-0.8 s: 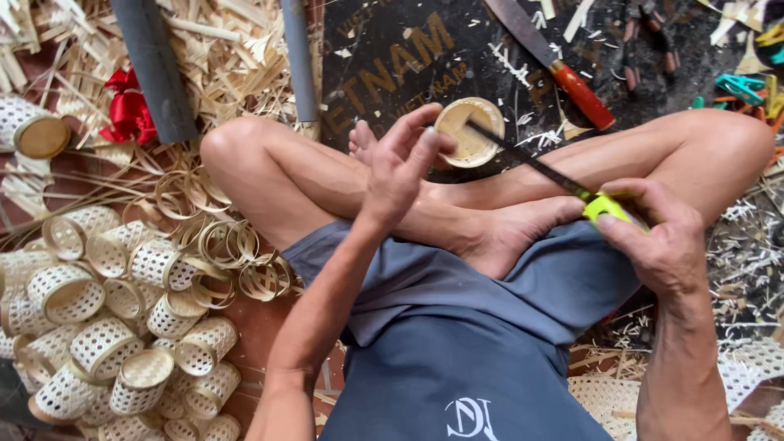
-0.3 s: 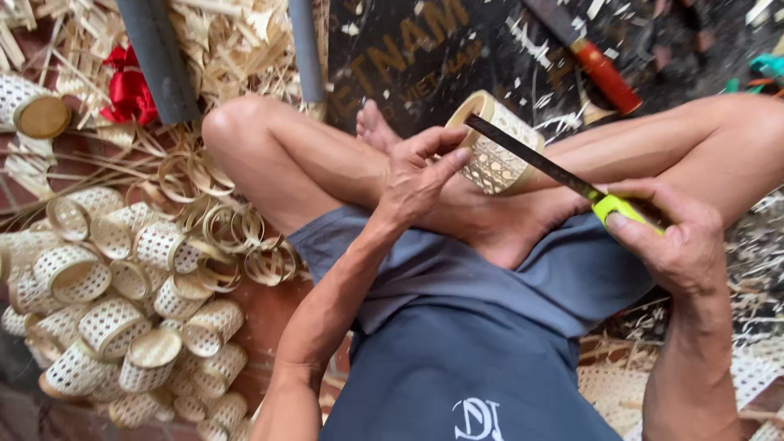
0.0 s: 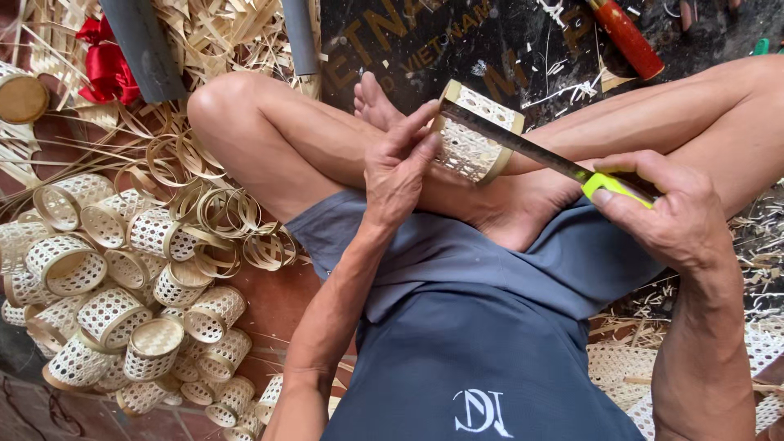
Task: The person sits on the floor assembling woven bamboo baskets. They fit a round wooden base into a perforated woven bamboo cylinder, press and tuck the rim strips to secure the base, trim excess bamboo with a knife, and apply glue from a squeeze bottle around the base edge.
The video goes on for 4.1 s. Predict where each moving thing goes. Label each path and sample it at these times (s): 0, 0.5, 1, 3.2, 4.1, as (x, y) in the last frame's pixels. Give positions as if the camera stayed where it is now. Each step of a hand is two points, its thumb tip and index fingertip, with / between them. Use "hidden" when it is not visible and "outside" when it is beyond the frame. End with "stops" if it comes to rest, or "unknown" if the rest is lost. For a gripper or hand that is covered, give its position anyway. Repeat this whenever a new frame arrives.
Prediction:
woven bamboo basket: (474, 135) (471, 138) (471, 137) (481, 7) (455, 164)
neon yellow tape measure: (605, 187) (593, 197) (593, 198) hidden hidden
left hand: (439, 140)/(430, 107) (433, 141)/(427, 110) (433, 144)/(429, 116) (467, 57)/outside (490, 196)/(398, 99)
right hand: (600, 194)/(598, 165) (594, 199)/(592, 174) (588, 207)/(589, 178) unknown

